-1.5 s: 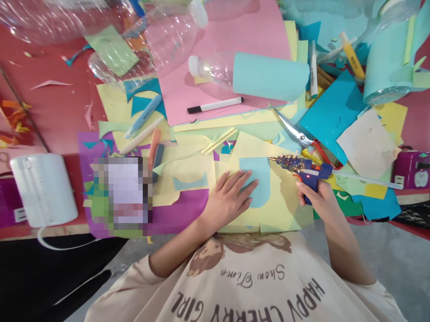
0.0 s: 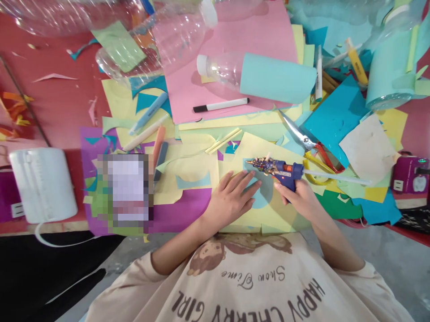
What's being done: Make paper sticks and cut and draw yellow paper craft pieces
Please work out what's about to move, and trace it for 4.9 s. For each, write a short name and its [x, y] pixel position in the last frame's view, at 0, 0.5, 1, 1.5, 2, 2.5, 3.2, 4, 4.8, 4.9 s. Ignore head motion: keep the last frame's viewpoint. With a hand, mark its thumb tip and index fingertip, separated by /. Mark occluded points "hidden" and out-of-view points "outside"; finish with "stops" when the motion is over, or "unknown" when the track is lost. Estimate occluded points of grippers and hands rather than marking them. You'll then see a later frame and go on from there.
dark blue hot glue gun: [282, 170] [286, 171] [364, 156] [359, 148] stops
rolled yellow paper stick: [225, 142] [225, 142] [225, 142] [225, 142] [225, 142] [224, 139] [254, 171] [253, 165] stops
left hand: [252, 196]/[259, 184] [252, 196]/[259, 184] [251, 196]/[256, 182] [223, 167]/[224, 161] [213, 149]/[212, 147] [209, 147]/[209, 147] [237, 173]/[236, 176] [234, 168]/[234, 170] stops
right hand: [274, 184]/[284, 197] [278, 185]/[286, 196] [349, 173]/[356, 168] [367, 154]/[372, 164] [271, 194]/[263, 183] [264, 203]/[256, 192] [274, 173]/[270, 173] [273, 166]/[267, 167] stops

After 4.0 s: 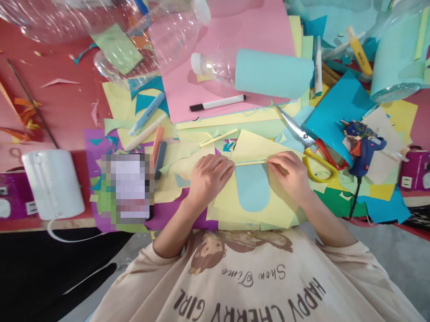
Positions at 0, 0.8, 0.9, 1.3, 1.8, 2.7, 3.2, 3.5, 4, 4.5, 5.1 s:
light blue U-shaped paper piece: [253, 186] [253, 187] [253, 187] [253, 187] [254, 186] [253, 162] [247, 164] [249, 165] stops
rolled yellow paper stick: [251, 163] [250, 162] [250, 162] [250, 162] [250, 162] [257, 141] [248, 142] stops
left hand: [231, 166]/[232, 169] [230, 165]/[230, 168] [230, 164]/[230, 168] [230, 164]/[230, 168] [231, 165]/[230, 167] [235, 144]/[233, 141] [254, 146]/[248, 141] [250, 145]/[248, 142] [250, 145]/[246, 142] [251, 146]/[251, 140] [250, 149]/[254, 140]
right hand: [271, 164]/[265, 165] [271, 163]/[264, 165] [271, 163]/[264, 165] [271, 162]/[264, 165] [271, 162]/[265, 163] [260, 144]/[261, 143] [257, 144]/[260, 143] [257, 144]/[259, 144] [257, 144]/[258, 144] [258, 144]/[261, 145] [259, 143]/[263, 147]

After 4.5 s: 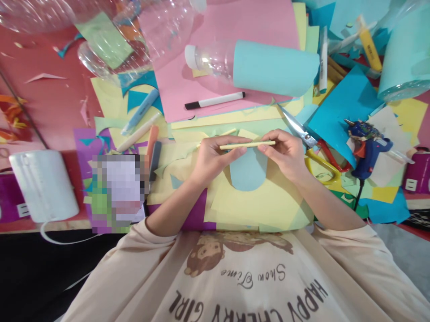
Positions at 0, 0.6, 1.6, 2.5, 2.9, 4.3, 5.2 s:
light blue U-shaped paper piece: [249, 167] [251, 168] [244, 167] [246, 167] [252, 173] [255, 174] [239, 178]
rolled yellow paper stick: [247, 145] [249, 145] [244, 142] [246, 143] [248, 148] [249, 150] [241, 152]
left hand: [250, 148]/[250, 141] [249, 152]/[253, 142] [245, 146]/[232, 110] [244, 147]/[234, 114] [251, 155]/[243, 116] [211, 119]/[201, 108] [205, 116]/[207, 127]
right hand: [257, 146]/[261, 146] [258, 145]/[263, 149] [262, 147]/[256, 140] [264, 148]/[269, 114] [260, 148]/[268, 117] [258, 148]/[261, 128] [255, 153]/[247, 136]

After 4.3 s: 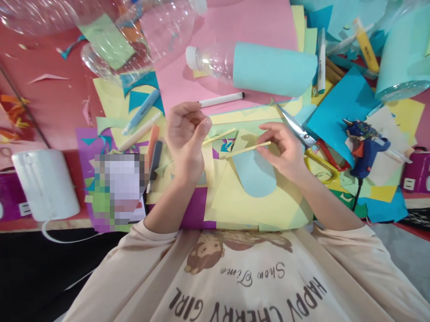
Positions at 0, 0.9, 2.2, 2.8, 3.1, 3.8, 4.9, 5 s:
light blue U-shaped paper piece: [255, 173] [239, 177] [239, 179] [239, 179] [239, 179] [233, 159] [229, 176] [229, 176]
light blue U-shaped paper piece: hidden [294, 138] [294, 138] [305, 115] [319, 102] [272, 156] [263, 162] [263, 162]
rolled yellow paper stick: [249, 149] [241, 151] [241, 152] [241, 152] [241, 152] [235, 150] [231, 150] [231, 150]
left hand: [211, 119]/[201, 108] [205, 115]/[207, 127] [230, 168]/[228, 165] [223, 162]/[227, 167] [228, 164]/[228, 163] [246, 187]/[256, 176] [214, 142]/[217, 138] [213, 140]/[214, 140]
right hand: [257, 147]/[260, 128] [254, 152]/[247, 136] [302, 118]/[298, 109] [305, 105]/[307, 108] [336, 101]/[333, 100] [286, 163]/[286, 151] [288, 168]/[275, 162] [287, 169]/[279, 155]

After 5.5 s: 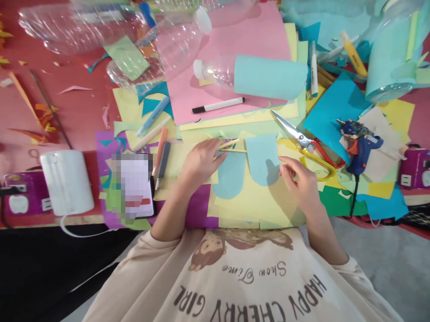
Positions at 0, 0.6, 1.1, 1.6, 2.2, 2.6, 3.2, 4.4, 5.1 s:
dark blue hot glue gun: [361, 143] [361, 143] [361, 143] [361, 143] [366, 137] [379, 130] [300, 162] [270, 165] [274, 166]
light blue U-shaped paper piece: [230, 174] [226, 165] [214, 162] stops
light blue U-shaped paper piece: [263, 160] [264, 159] [260, 168] [260, 169] [260, 169] [260, 169] [259, 175] [257, 181] [257, 181]
rolled yellow paper stick: [232, 150] [223, 136] [211, 137] [208, 139] stops
rolled yellow paper stick: [225, 144] [207, 132] [204, 133] [225, 148] [220, 152] stops
left hand: [223, 153]/[223, 150] [210, 140]/[210, 139] [196, 140]/[202, 139] [234, 163]/[236, 151] [249, 181]/[254, 172] [249, 182]/[254, 172] [250, 188]/[252, 177] [254, 193]/[255, 175] [253, 193]/[255, 175]
right hand: [283, 168]/[276, 161] [278, 170]/[270, 162] [269, 185]/[262, 183] [363, 153]/[366, 154] [362, 153]/[370, 152] [392, 156]/[388, 152] [293, 173]/[293, 172] [265, 173]/[276, 183] [270, 174]/[282, 185]

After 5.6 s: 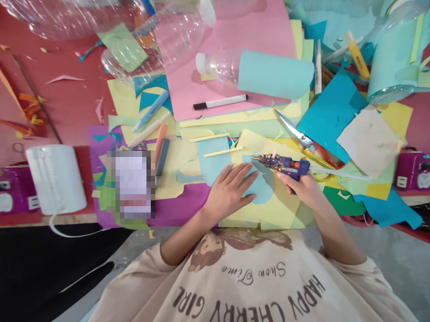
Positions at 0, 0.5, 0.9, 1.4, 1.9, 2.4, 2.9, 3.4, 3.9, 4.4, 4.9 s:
dark blue hot glue gun: [288, 166] [295, 167] [299, 167] [303, 167] [301, 167] [305, 168] [308, 168] [310, 169] [311, 169] [347, 157] [362, 139]
right hand: [277, 174]/[287, 186] [283, 174]/[292, 186] [286, 174]/[293, 183] [289, 174]/[295, 183] [287, 173]/[295, 185] [291, 174]/[300, 186] [294, 174]/[304, 187] [295, 175]/[305, 189] [297, 176]/[303, 185] [334, 164]/[336, 167] [365, 144]/[365, 153]

